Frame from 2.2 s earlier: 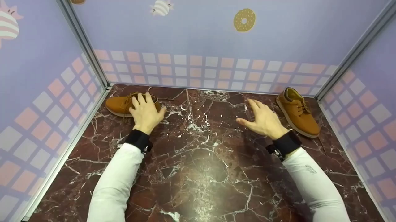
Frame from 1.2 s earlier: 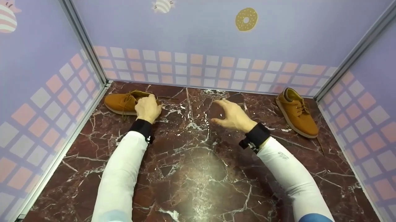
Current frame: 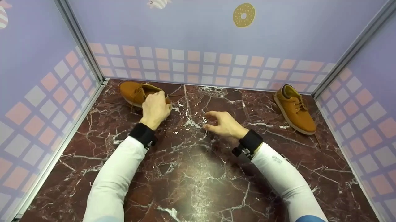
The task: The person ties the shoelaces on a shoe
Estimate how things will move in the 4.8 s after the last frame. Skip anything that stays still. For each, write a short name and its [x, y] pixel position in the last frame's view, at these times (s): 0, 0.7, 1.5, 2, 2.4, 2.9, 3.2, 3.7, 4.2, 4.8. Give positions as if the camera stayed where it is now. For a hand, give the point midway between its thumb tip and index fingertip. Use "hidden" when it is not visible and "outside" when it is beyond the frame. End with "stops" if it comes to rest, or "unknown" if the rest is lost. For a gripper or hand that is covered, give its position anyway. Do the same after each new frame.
tan leather shoe: [144, 96] [179, 99] [213, 127] [213, 140] [213, 144] [213, 146] stops
brown shoelace: [139, 89] [175, 92] [214, 119] [215, 131] [214, 134] stops
left hand: [165, 100] [195, 114] [218, 149] [215, 162] [214, 166] [213, 141] [204, 133] [202, 133] [199, 132] [194, 130]
right hand: [202, 119] [206, 116] [220, 134] [225, 147] [223, 150] [227, 136] [221, 137] [225, 134] [224, 134] [239, 132]

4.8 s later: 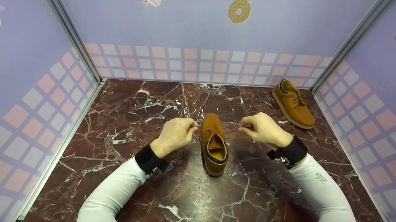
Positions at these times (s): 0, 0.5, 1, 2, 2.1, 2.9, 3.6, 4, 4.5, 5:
brown shoelace: [213, 132] [214, 132] [214, 132] [215, 131] [215, 130] [215, 129] [219, 127] [221, 123] [218, 121] [218, 122]
left hand: [193, 128] [191, 131] [196, 138] [206, 116] [209, 116] [211, 113] [217, 119] [220, 121] [219, 124] [216, 122]
right hand: [238, 128] [233, 133] [232, 131] [222, 125] [223, 121] [228, 119] [227, 112] [222, 107] [208, 105] [211, 109]

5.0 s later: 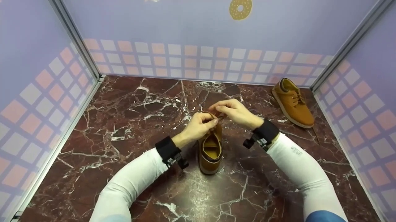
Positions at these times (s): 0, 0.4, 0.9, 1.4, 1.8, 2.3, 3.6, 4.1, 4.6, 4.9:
brown shoelace: [217, 120] [217, 121] [217, 117] [218, 117] [218, 118] [213, 125] [215, 126] [215, 127] [216, 123] [215, 118]
left hand: [216, 120] [215, 118] [215, 116] [215, 115] [215, 114] [215, 112] [213, 116] [214, 118] [212, 117] [211, 112]
right hand: [211, 107] [220, 118] [221, 112] [225, 113] [221, 115] [212, 132] [212, 125] [214, 128] [217, 111] [234, 96]

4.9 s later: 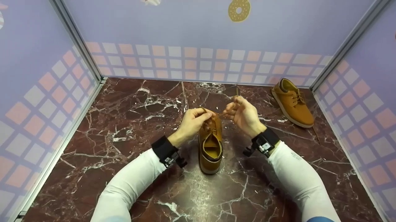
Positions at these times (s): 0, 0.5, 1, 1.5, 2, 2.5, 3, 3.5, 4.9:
brown shoelace: [215, 118] [215, 119] [214, 121] [213, 130] [212, 134] stops
left hand: [211, 112] [198, 101] [190, 99] [179, 104] [174, 111] [180, 112] [194, 118] [202, 134] [200, 140]
right hand: [233, 97] [244, 89] [246, 90] [256, 98] [257, 109] [247, 115] [234, 121] [222, 133] [223, 141]

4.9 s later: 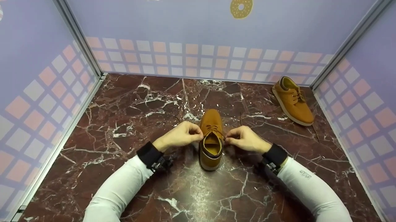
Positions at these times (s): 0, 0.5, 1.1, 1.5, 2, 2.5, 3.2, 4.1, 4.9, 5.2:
brown shoelace: [213, 132] [213, 131] [215, 130] [215, 130] [217, 129] [220, 126] [216, 121] [207, 126] [211, 126] [213, 124]
left hand: [200, 136] [204, 131] [210, 122] stops
right hand: [223, 138] [223, 139] [222, 141] [224, 142] [232, 130] [241, 110] [211, 85] [167, 96] [202, 105] [210, 114]

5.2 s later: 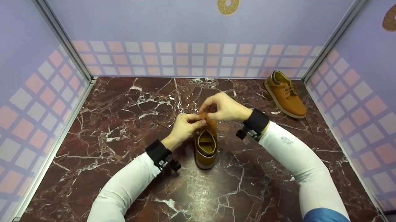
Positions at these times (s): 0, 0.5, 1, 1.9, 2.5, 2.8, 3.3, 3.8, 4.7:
left hand: [204, 118] [204, 119] [204, 119] [198, 121] [193, 121] [197, 121] [208, 120] [217, 123] [196, 119]

